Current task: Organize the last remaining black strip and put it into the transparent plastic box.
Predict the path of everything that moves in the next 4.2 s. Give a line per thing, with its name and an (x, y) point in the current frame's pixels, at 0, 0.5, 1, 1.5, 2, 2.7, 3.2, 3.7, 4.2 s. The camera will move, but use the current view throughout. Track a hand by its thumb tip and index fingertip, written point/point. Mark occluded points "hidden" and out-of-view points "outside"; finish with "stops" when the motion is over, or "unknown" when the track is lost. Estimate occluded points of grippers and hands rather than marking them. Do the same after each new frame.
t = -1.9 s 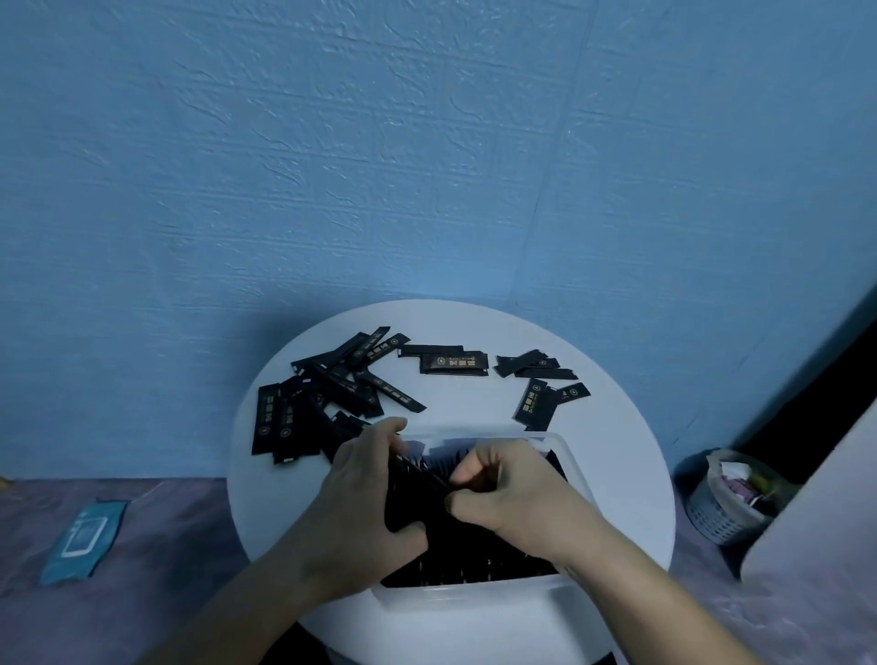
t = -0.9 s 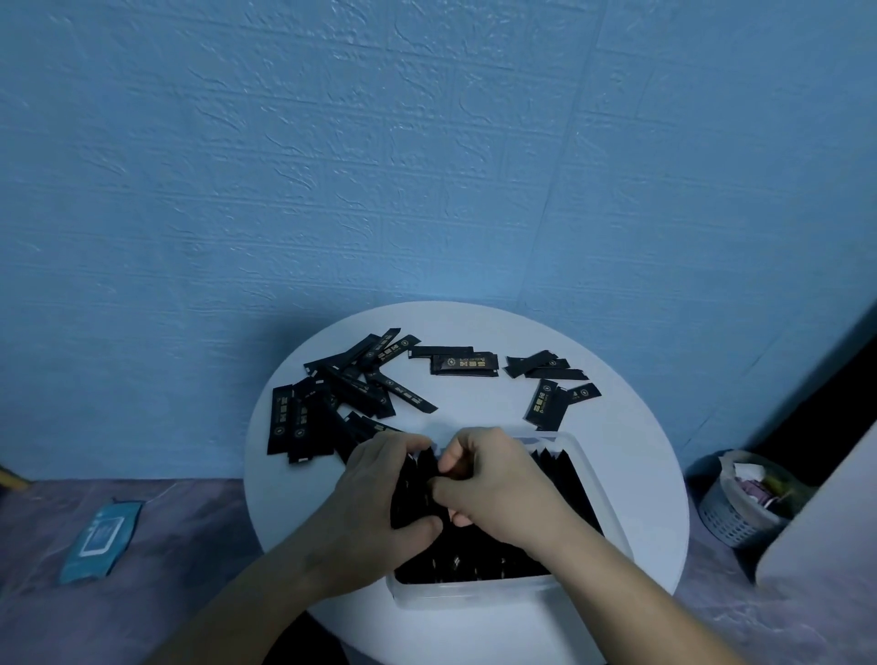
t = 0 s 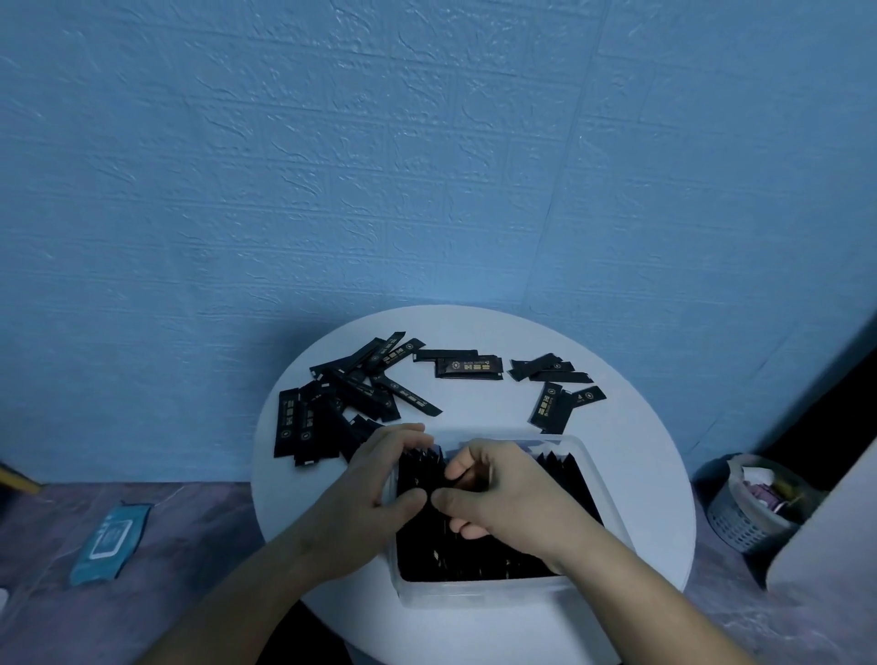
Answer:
black sachet strips with gold lettering: (552, 407) (552, 407) (552, 407) (550, 411) (540, 408) (488, 486) (448, 478) hidden hidden
left hand: (421, 494)/(436, 446) (445, 534)/(454, 472) (453, 538)/(451, 475) (455, 534)/(452, 470) (455, 537)/(453, 469) (457, 535)/(451, 467) (452, 532)/(446, 456) (450, 533)/(446, 448) (452, 565)/(449, 441)
right hand: (435, 496)/(448, 481) (445, 500)/(436, 492) (446, 498)/(452, 495) (582, 409)/(557, 407) (555, 409)/(532, 412) (478, 461)/(504, 468) (437, 485)/(453, 483) (445, 497)/(451, 494) (445, 499)/(447, 483)

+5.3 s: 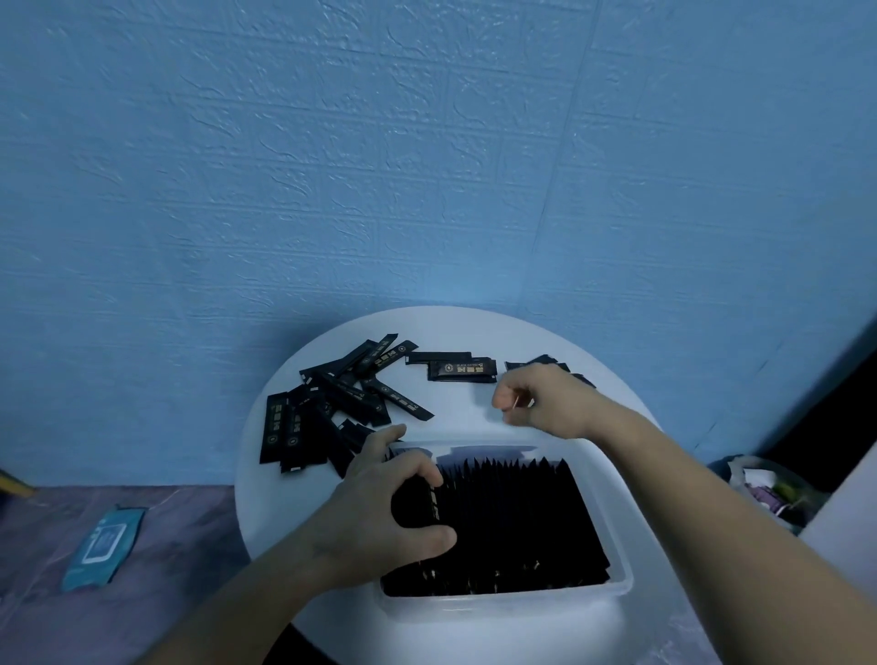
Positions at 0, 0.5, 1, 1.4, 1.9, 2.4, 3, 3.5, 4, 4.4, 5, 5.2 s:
black sachet strip with gold lettering: hidden (481, 429) (480, 417) (485, 438) (448, 485) (441, 491) hidden hidden hidden hidden hidden hidden
black sachet strip: hidden (468, 433) (468, 433) (468, 433) (468, 433) (468, 433) (468, 433) (468, 433) (468, 405) (459, 481) (441, 503) hidden
left hand: (454, 544)/(447, 489) (452, 540)/(446, 488) (451, 539)/(447, 485) (450, 541)/(446, 481) (444, 529)/(436, 447) (445, 535)/(444, 454) (458, 539)/(454, 465) (461, 544)/(454, 466) (456, 545)/(452, 465) (458, 542)/(453, 465) stops
right hand: (512, 421)/(507, 413) (500, 443)/(501, 430) (500, 430)/(503, 419) (493, 472)/(508, 458) (443, 517)/(457, 488) (437, 509)/(449, 488) (465, 499)/(456, 493) (490, 426)/(483, 416) (487, 417)/(490, 403) (474, 501)/(488, 480) (448, 514)/(457, 497) (456, 500)/(456, 506)

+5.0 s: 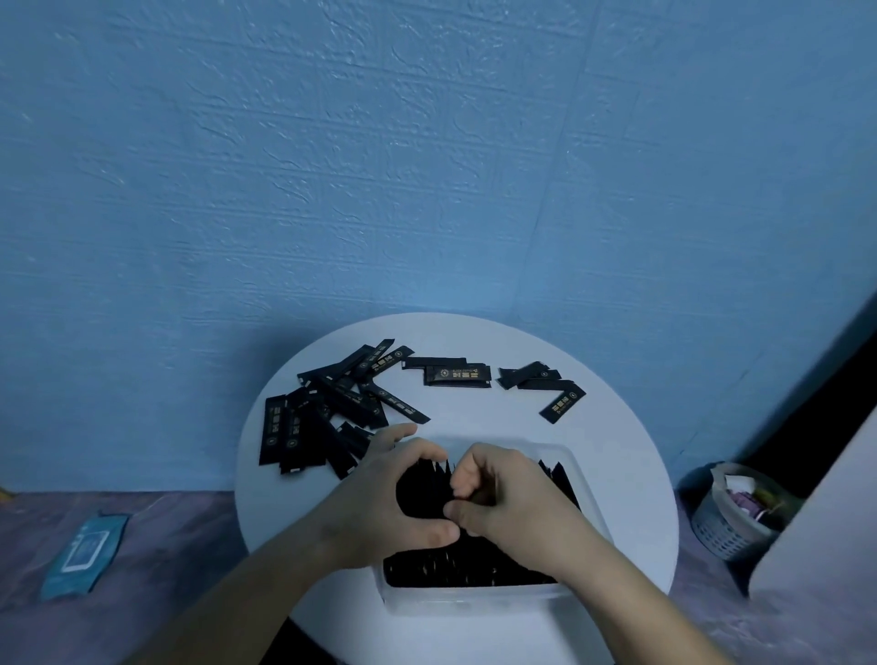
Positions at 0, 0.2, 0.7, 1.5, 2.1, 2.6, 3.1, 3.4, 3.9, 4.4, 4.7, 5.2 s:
black sachet strips with gold lettering: (458, 374) (458, 374) (458, 374) (446, 373) (503, 418) (470, 483) (460, 487) hidden hidden hidden hidden hidden
black sachet strips with gold lettering: hidden hidden hidden hidden (467, 399) (467, 399) (467, 399) (467, 399) (467, 399) (475, 408) (488, 402) (502, 515)
left hand: (455, 537)/(451, 459) (457, 537)/(452, 459) (465, 537)/(464, 473) (463, 536)/(459, 467) (466, 536)/(459, 469) (464, 535)/(456, 463) (463, 534)/(455, 459) (467, 537)/(461, 449) (475, 536)/(469, 470) (474, 521)/(476, 450) (479, 538)/(473, 465) (476, 542)/(469, 471)
right hand: (448, 513)/(456, 496) (455, 500)/(455, 505) (473, 491)/(465, 491) (462, 376)/(451, 379) (485, 430)/(517, 420) (455, 498)/(483, 478) (455, 503)/(467, 489) (462, 500)/(467, 505) (491, 424)/(488, 415) (487, 421)/(472, 408) (492, 409)/(491, 402) (498, 505)/(500, 494)

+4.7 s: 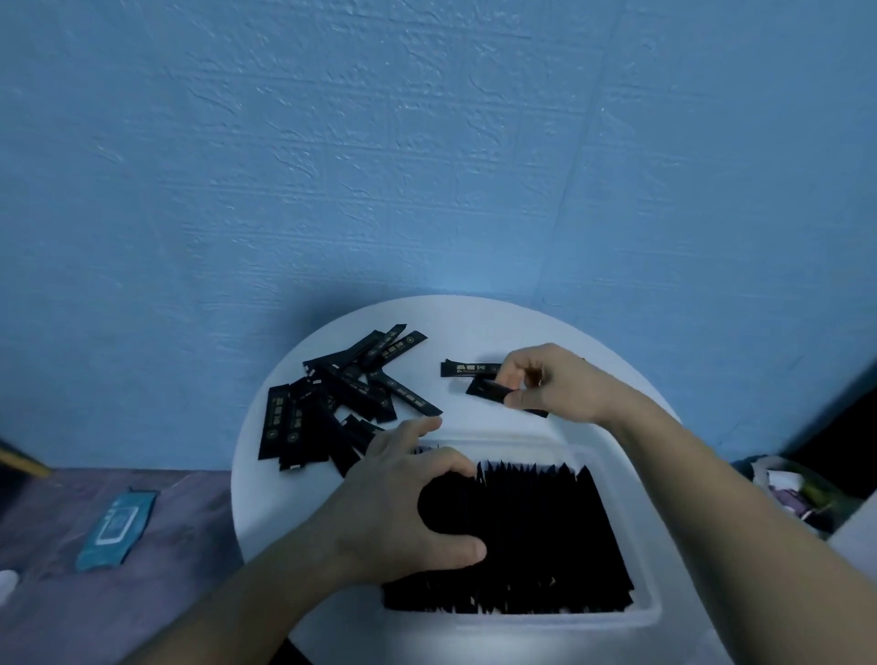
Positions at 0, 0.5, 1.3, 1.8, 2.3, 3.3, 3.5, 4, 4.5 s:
black sachet strips with gold lettering: (504, 396) (516, 530) (492, 504) hidden hidden hidden hidden hidden hidden
black sachet strips with gold lettering: (473, 369) (473, 369) (473, 369) (473, 369) (474, 370) (515, 379) (542, 481) (484, 509) (489, 512)
right hand: (509, 403)/(508, 396) (512, 516)/(515, 503) (484, 515)/(489, 489) (496, 513)/(495, 490) (502, 379)/(498, 375) (514, 381)/(513, 373) (532, 477)/(536, 450) (478, 506)/(498, 493) (479, 494)/(493, 490)

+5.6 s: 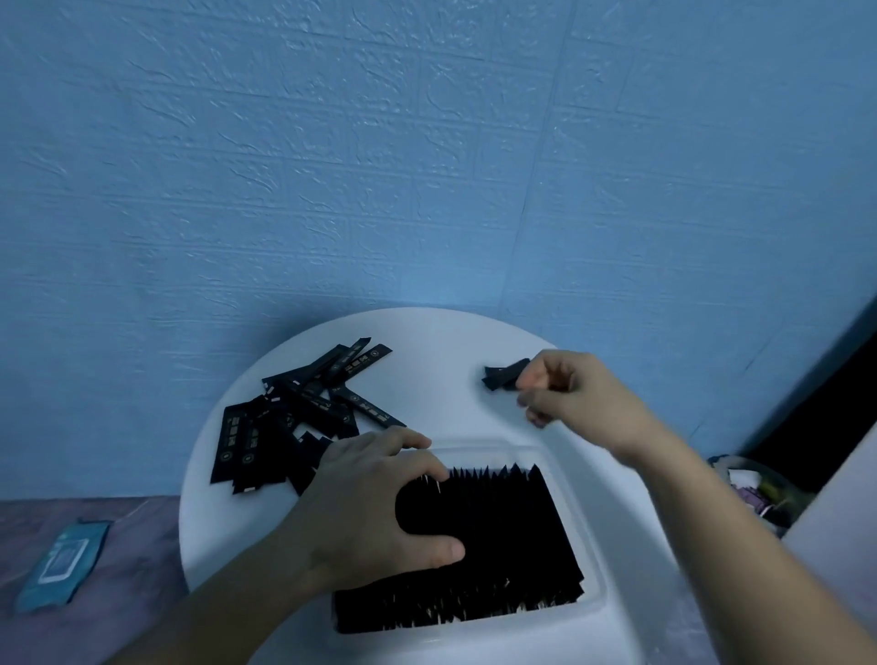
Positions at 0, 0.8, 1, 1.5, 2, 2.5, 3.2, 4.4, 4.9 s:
bunch of black sachet strips: (508, 374) (503, 376) (503, 380) (512, 412) (466, 513) (448, 507) hidden hidden hidden
pair of black sachet strips with gold lettering: (550, 425) (550, 425) (550, 425) (550, 425) (550, 425) (550, 425) (550, 425) (519, 429) (520, 427)
left hand: (464, 551)/(452, 473) (458, 546)/(449, 470) (457, 546)/(450, 471) (460, 545)/(449, 474) (457, 546)/(440, 454) (456, 545)/(445, 453) (469, 551)/(458, 473) stops
right hand: (532, 404)/(529, 398) (524, 387)/(508, 381) (520, 387)/(503, 385) (507, 417)/(528, 411) (463, 523)/(487, 504) (448, 514)/(462, 504) (488, 485)/(480, 487) (522, 427)/(508, 413) (532, 439)/(537, 433)

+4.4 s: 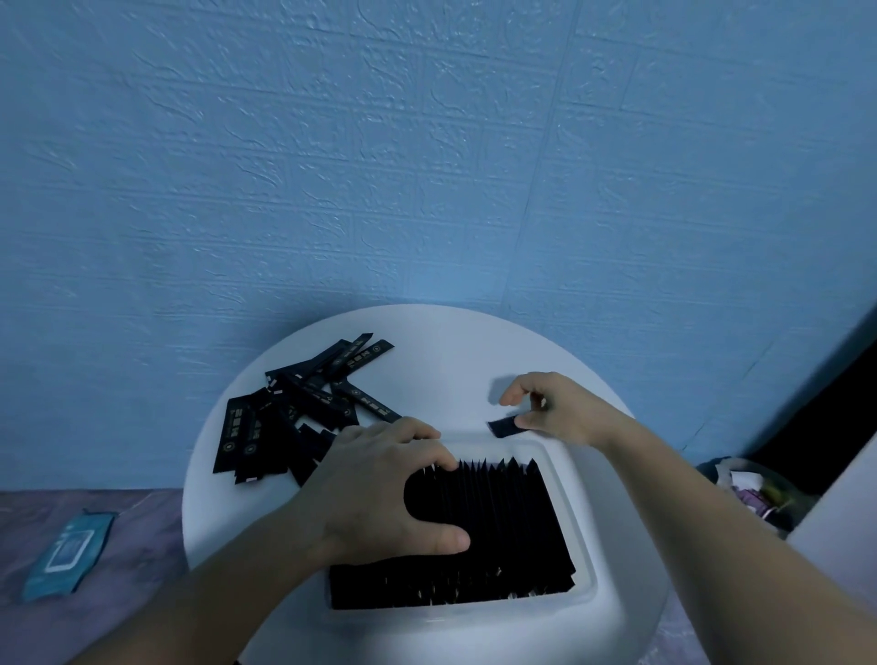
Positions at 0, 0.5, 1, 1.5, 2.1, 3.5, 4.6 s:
pair of black sachet strips with gold lettering: (518, 424) (519, 422) (532, 461) (461, 491) (429, 503) hidden hidden
left hand: (469, 541)/(460, 463) (471, 539)/(459, 463) (468, 540)/(457, 464) (464, 541)/(450, 457) (436, 549)/(438, 442) (404, 506)/(409, 448) (354, 404)/(381, 383)
right hand: (522, 423)/(508, 409) (531, 435)/(536, 429) (509, 458)/(513, 428) (448, 490)/(472, 481) (417, 516)/(439, 490) (421, 502)/(437, 486) (398, 503)/(425, 477)

